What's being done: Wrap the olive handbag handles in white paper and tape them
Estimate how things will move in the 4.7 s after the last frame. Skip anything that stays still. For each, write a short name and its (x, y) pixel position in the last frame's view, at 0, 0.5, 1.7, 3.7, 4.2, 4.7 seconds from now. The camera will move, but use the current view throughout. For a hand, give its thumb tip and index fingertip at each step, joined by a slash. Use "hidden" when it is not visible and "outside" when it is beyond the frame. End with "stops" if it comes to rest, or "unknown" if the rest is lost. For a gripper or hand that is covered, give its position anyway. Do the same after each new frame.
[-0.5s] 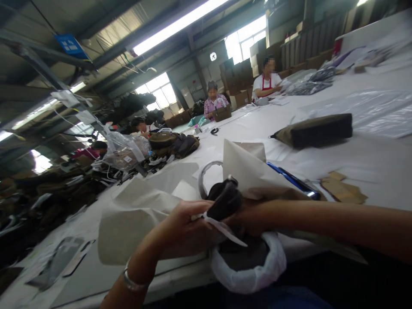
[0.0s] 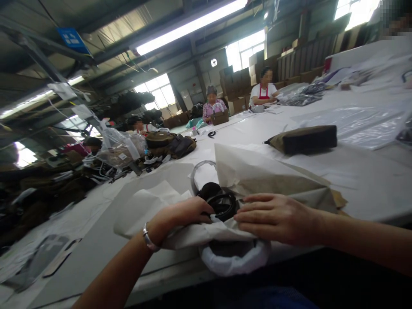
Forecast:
olive handbag: (233, 242) (230, 233) (222, 219) (200, 222) (199, 222) (208, 215)
large grey stuffing paper sheet: (222, 206) (214, 208) (195, 198) (207, 196) (202, 193) hidden
right hand: (254, 227)/(238, 230) (224, 187)/(225, 188) (206, 220)/(195, 208) (210, 231)/(197, 226) (205, 233)/(210, 232) unknown

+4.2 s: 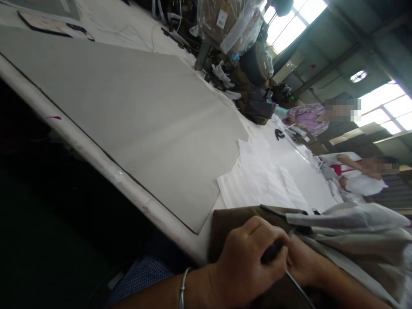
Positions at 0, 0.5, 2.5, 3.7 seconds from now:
olive handbag: (277, 249) (330, 288) outside (354, 307)
left hand: (286, 251)/(292, 243) (274, 229)/(280, 221) unknown

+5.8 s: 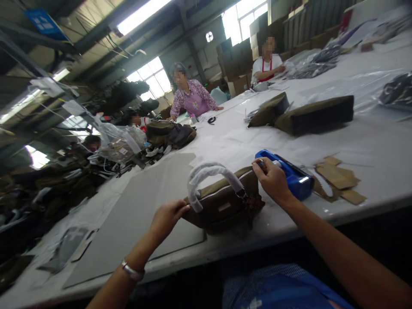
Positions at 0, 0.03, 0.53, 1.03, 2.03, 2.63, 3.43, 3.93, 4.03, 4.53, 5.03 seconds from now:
olive handbag: (222, 204) (221, 204) (225, 200) (216, 201) (216, 204) stops
left hand: (188, 205)/(184, 212) (189, 205)/(185, 213) (181, 202)/(180, 211) (205, 208)/(193, 203) (244, 225)/(242, 211) (258, 228)/(258, 219) (265, 218)/(271, 214) (245, 202)/(237, 193) (246, 202)/(237, 193) (243, 203)/(236, 192) (241, 204)/(237, 194)
right hand: (254, 163)/(253, 164) (253, 164)/(252, 165) (256, 167)/(256, 163) (247, 186)/(240, 178) (266, 203)/(258, 203) (304, 209)/(296, 208) (278, 222)/(269, 216) (270, 188)/(264, 186) (269, 187)/(263, 187) (261, 189)/(257, 189) (261, 192)/(258, 192)

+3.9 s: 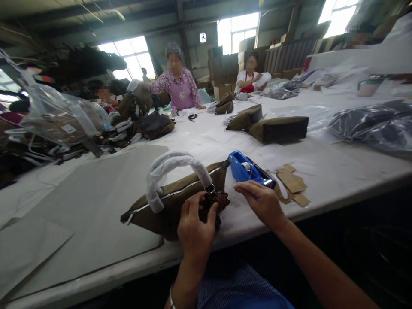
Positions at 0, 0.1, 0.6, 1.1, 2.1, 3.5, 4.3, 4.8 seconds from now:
left hand: (212, 203)/(204, 193) (213, 204)/(205, 193) (209, 205)/(204, 192) (208, 206)/(205, 194) (202, 200)/(206, 193) (220, 202)/(222, 197) stops
right hand: (238, 189)/(234, 187) (238, 189)/(232, 188) (230, 190)/(226, 190) (230, 193)/(226, 194) (224, 194)/(218, 192) (225, 200)/(225, 194) (225, 199)/(224, 198) (224, 201)/(224, 200)

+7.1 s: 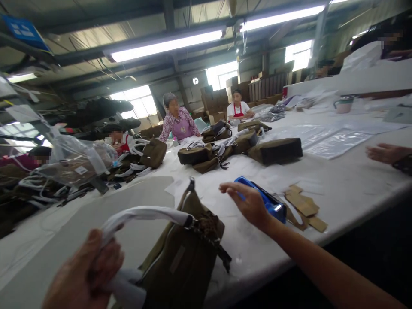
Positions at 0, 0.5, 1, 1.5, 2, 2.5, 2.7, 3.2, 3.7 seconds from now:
olive handbag: (180, 262) (180, 258) (179, 254) (178, 250) (174, 272) (175, 268) (174, 265) (176, 265) (175, 269)
white paper strip: hidden hidden hidden (199, 184) (198, 220) (207, 227) (214, 206) (206, 217) (213, 249)
white paper strip: hidden hidden hidden hidden hidden (215, 244) (206, 243) (202, 252) outside
right hand: (224, 193)/(217, 186) (199, 199)/(200, 197) (205, 179)/(202, 178) (218, 206)/(218, 203) (206, 235)/(196, 244) (211, 230)/(213, 237) (221, 214)/(223, 224) (217, 231)/(214, 239) (212, 238)/(201, 249)

